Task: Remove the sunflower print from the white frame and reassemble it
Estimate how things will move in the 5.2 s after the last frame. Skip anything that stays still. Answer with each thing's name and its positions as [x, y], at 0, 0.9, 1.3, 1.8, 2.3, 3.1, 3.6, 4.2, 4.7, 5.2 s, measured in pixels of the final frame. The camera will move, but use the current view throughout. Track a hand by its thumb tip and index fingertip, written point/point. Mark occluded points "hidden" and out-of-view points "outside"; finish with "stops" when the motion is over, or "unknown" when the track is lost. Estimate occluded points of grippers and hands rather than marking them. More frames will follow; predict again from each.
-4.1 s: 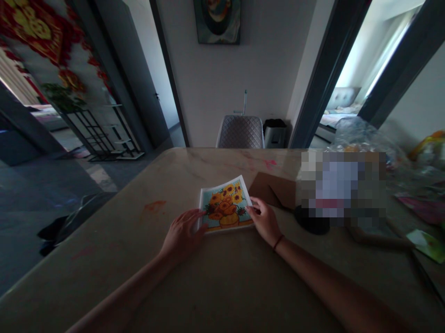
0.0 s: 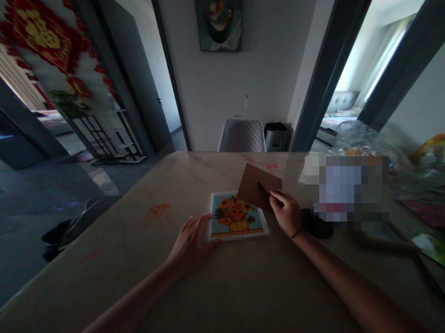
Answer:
brown backing board with stand: [259, 188] [236, 214] [237, 214] [238, 213] [239, 211] [241, 211] [244, 208] [244, 212] stops
left hand: [219, 240]/[213, 220] [220, 240]/[215, 226] [221, 241]/[215, 223] [221, 242]/[218, 220] [220, 241]/[218, 219] [216, 237]/[217, 237] [216, 238]/[216, 238] [219, 238]/[219, 235] [217, 239]/[218, 231] [220, 239]/[221, 232]
right hand: [271, 199]/[269, 193] [249, 219]/[243, 215] [249, 220]/[244, 215] [251, 218]/[245, 213] [252, 216]/[247, 211] [254, 212]/[250, 208] [256, 212]/[251, 207] [256, 214]/[251, 212] [254, 217]/[249, 214] [252, 219]/[250, 211]

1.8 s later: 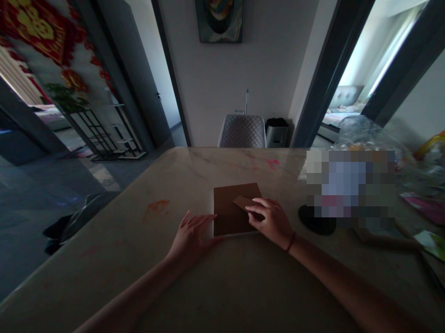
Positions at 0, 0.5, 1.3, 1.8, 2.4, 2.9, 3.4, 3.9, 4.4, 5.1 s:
left hand: [221, 238]/[217, 216] [220, 237]/[217, 215] [216, 232]/[216, 233] [216, 234]/[216, 234] [218, 234]/[218, 231] [217, 235]/[218, 227] [220, 235]/[220, 227] [219, 235]/[220, 227] [219, 235]/[221, 222] [218, 235]/[221, 220]
right hand: [251, 214]/[245, 209] [252, 212]/[248, 207] [255, 209]/[250, 204] [257, 208]/[252, 203] [256, 210]/[251, 208] [254, 213]/[249, 210] [252, 215]/[250, 207] [253, 215]/[254, 202] stops

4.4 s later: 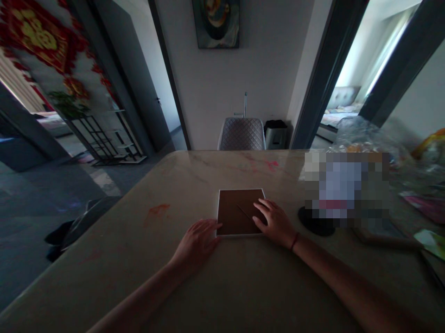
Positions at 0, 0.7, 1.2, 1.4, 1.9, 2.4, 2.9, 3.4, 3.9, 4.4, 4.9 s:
white square picture frame: [241, 213] [242, 212] [242, 213] [242, 213] [243, 197] [245, 195] [245, 195] [244, 195] [237, 199] [238, 201] [241, 211]
brown backing board with stand: [241, 212] [242, 212] [242, 213] [242, 212] [243, 197] [245, 195] [245, 195] [244, 194] [237, 198] [238, 200] [241, 210]
left hand: [220, 238]/[222, 225] [219, 238]/[222, 223] [220, 238]/[222, 224] [219, 237]/[221, 224] [212, 231]/[214, 218] [206, 226]/[208, 206] [209, 233]/[214, 209] [216, 232]/[219, 234] [216, 233]/[220, 235] [214, 234]/[218, 236] [218, 236]/[218, 236]
right hand: [255, 217]/[253, 204] [253, 218]/[252, 202] [253, 219]/[252, 202] [250, 224]/[249, 208] [253, 216]/[255, 200] [264, 212]/[260, 214] [259, 217]/[247, 201] [261, 213]/[256, 208] [251, 222]/[244, 218] [253, 221]/[246, 221] [248, 220]/[257, 225]

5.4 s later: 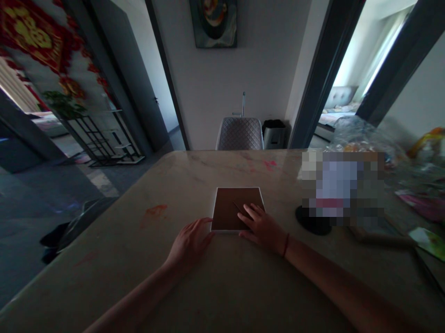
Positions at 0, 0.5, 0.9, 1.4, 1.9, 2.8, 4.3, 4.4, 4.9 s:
white square picture frame: [238, 209] [237, 206] [237, 201] [244, 185] [248, 195] [244, 202] [241, 203] stops
left hand: [212, 232]/[212, 222] [210, 231]/[198, 205] [210, 234]/[202, 207] [214, 235]/[213, 216] [209, 231]/[212, 217] [210, 231]/[215, 231] [210, 228]/[211, 221] [209, 228]/[210, 222] [213, 223]/[214, 217]
right hand: [240, 236]/[238, 215] [238, 230]/[237, 212] [241, 228]/[237, 207] [256, 210]/[251, 195] [248, 210]/[245, 216] [261, 204]/[260, 197] [267, 200]/[266, 202] [266, 201]/[264, 203] [266, 206]/[263, 201]

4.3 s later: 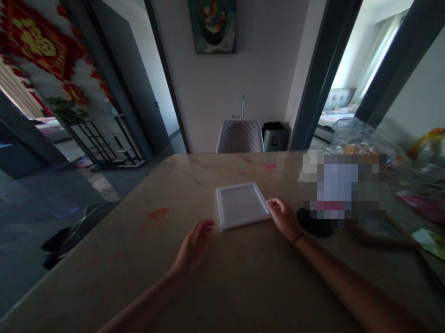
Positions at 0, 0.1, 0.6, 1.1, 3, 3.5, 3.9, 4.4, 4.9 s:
white square picture frame: [242, 205] [241, 205] [241, 205] [242, 206] [242, 204] [270, 245] [270, 241] [240, 196] [246, 206]
left hand: [211, 232]/[212, 225] [210, 232]/[212, 225] [214, 227]/[216, 220] [223, 215]/[221, 205] [232, 223]/[246, 214] [244, 259]/[257, 252] [239, 240]/[248, 231] [218, 210]/[213, 199] [216, 211]/[219, 203]
right hand: [268, 202]/[267, 205] [267, 204]/[266, 205] [267, 208]/[264, 204] [264, 211]/[263, 208] [272, 200]/[260, 208] unknown

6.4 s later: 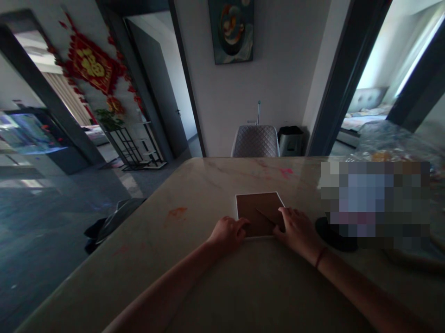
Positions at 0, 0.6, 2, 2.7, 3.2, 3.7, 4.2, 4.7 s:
white square picture frame: [261, 215] [268, 212] [268, 213] [266, 215] [266, 219] [263, 218] [254, 214] [254, 208]
brown backing board with stand: [261, 214] [268, 212] [268, 212] [266, 214] [266, 218] [263, 217] [254, 213] [254, 208]
left hand: [240, 230]/[248, 223] [256, 237]/[250, 235] [242, 223]/[250, 215] [240, 224]/[247, 217] [258, 237]/[259, 238] [259, 241]/[259, 239] [261, 236]/[255, 206] [265, 245]/[258, 208]
right hand: [276, 225]/[277, 213] [277, 217]/[278, 210] [275, 218]/[279, 220] [275, 219]/[278, 214] [292, 213]/[289, 208] [286, 216]/[281, 207] [282, 213]/[274, 207] [281, 214]/[276, 205]

